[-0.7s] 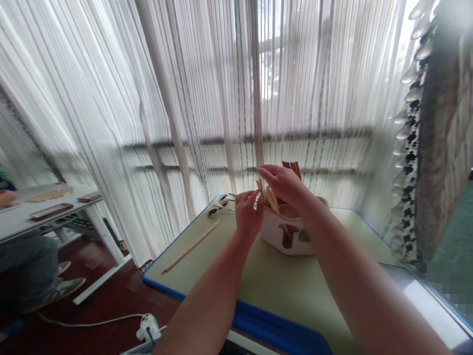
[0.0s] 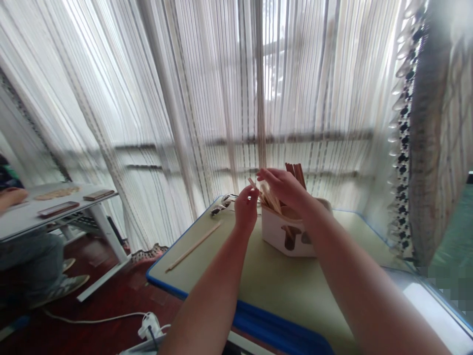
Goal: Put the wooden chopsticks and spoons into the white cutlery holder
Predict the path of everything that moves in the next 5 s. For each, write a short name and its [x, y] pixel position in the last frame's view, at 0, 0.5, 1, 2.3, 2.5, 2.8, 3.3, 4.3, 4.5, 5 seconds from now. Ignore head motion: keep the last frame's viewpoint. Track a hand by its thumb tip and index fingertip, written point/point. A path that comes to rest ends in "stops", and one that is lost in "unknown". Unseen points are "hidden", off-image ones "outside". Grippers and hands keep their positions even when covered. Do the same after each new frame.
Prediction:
light wooden chopstick: [194, 248] [194, 248] [194, 248] [194, 250] [198, 246] [211, 227] [223, 225] [263, 183] [283, 173] [281, 178]
left hand: [257, 189]/[257, 187] [261, 193]/[259, 189] [265, 192]/[264, 192] [200, 239]/[201, 241] [206, 235]/[207, 236] [212, 229]/[212, 225] [227, 240]/[229, 244] [244, 215]/[247, 211] [258, 195]/[260, 192] [256, 197]/[257, 191]
right hand: [260, 170]/[256, 181] [262, 171]/[261, 183] [269, 164]/[259, 176] [241, 244]/[238, 236] unknown

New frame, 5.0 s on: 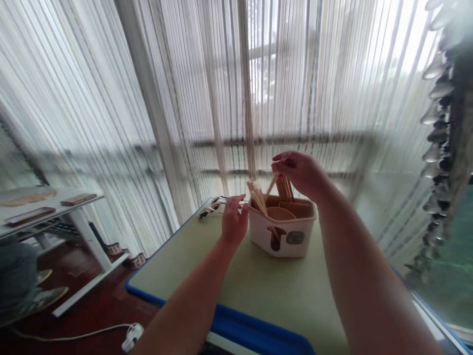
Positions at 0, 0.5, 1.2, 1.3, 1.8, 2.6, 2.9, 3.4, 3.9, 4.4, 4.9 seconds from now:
left hand: [245, 205]/[246, 197] [245, 214]/[246, 200] [254, 220]/[260, 204] [255, 219]/[260, 204] [253, 212]/[255, 209] [253, 209]/[252, 210] [253, 203]/[252, 204] [253, 206]/[250, 207] [250, 207]/[248, 205] [233, 207]/[231, 204] [189, 218]/[187, 213]
right hand: [272, 164]/[273, 161] [255, 185]/[253, 182] [257, 201]/[257, 201] [258, 200]/[257, 200] [252, 210]/[253, 210] [255, 215]/[257, 213] [255, 208]/[258, 208] [253, 205]/[259, 209] [253, 203]/[258, 209] [263, 174]/[263, 179] [212, 242]/[209, 228]

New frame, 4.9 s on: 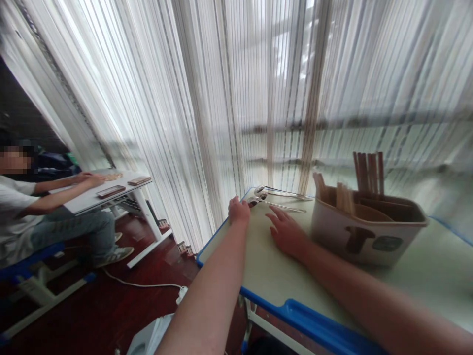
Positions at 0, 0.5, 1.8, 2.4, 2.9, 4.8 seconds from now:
long metal spoon: [275, 205] [275, 206] [265, 203] [325, 208] outside [430, 209]
left hand: [243, 201]/[239, 197] [252, 207]/[253, 205] [240, 193]/[239, 193] [305, 176]/[307, 160] unknown
right hand: [272, 224]/[266, 212] [274, 209]/[276, 207] [268, 211]/[267, 203] [310, 218]/[313, 214] outside [405, 232]/[403, 216]

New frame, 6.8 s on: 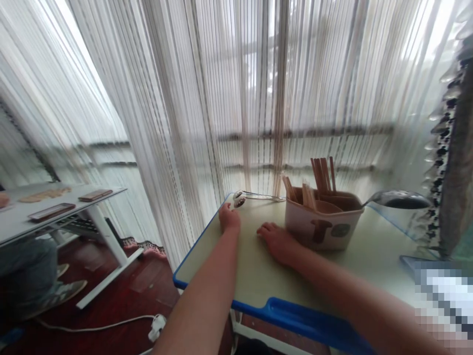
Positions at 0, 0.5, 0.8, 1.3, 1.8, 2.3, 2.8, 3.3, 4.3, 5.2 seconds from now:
long metal spoon: [371, 201] [371, 201] [371, 201] [371, 201] [371, 201] [371, 201] [371, 201] [371, 201] [371, 194] [349, 186]
long metal spoon: [256, 199] [256, 199] [253, 199] [251, 201] [240, 213] [240, 239] [238, 251] [273, 254] [430, 231] outside
long metal ladle: [257, 194] [257, 194] [257, 194] [250, 197] [242, 208] [249, 235] [242, 239] stops
left hand: [231, 211]/[231, 204] [230, 213]/[232, 203] [231, 214]/[232, 204] [230, 212]/[231, 204] [216, 197]/[215, 192] [231, 227]/[219, 225] [199, 236]/[209, 239] [207, 232]/[213, 229] [384, 197]/[379, 191] [361, 190]/[353, 193]
right hand: [270, 238]/[258, 235] [254, 204]/[251, 196] [256, 200]/[252, 191] [253, 202]/[248, 195] [247, 217]/[240, 208] [243, 245]/[236, 231] [243, 253]/[237, 251] [266, 250]/[252, 242] [428, 232]/[406, 221] [465, 242]/[447, 231]

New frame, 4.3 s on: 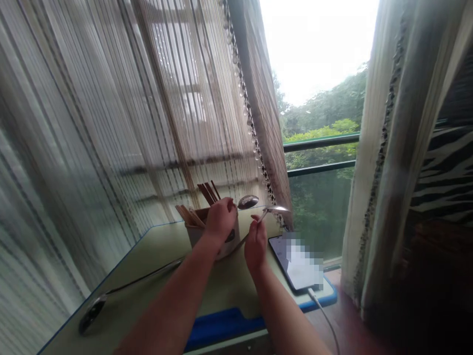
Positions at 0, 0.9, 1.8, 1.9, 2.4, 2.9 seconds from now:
long metal spoon: [239, 204] [230, 201] [225, 196] [225, 196] [223, 193] [223, 192]
long metal spoon: [256, 223] [266, 232] [256, 197] [256, 197] [251, 194] [234, 201]
left hand: [233, 207]/[234, 203] [227, 204]/[227, 207] [217, 203]/[220, 203] [217, 202]/[220, 202] [217, 200]/[218, 200] [217, 197]/[220, 197]
right hand: [254, 224]/[250, 219] [261, 226]/[259, 221] [249, 199]/[243, 194] [248, 199]/[242, 195] [248, 197]/[246, 187] [229, 209]/[226, 203]

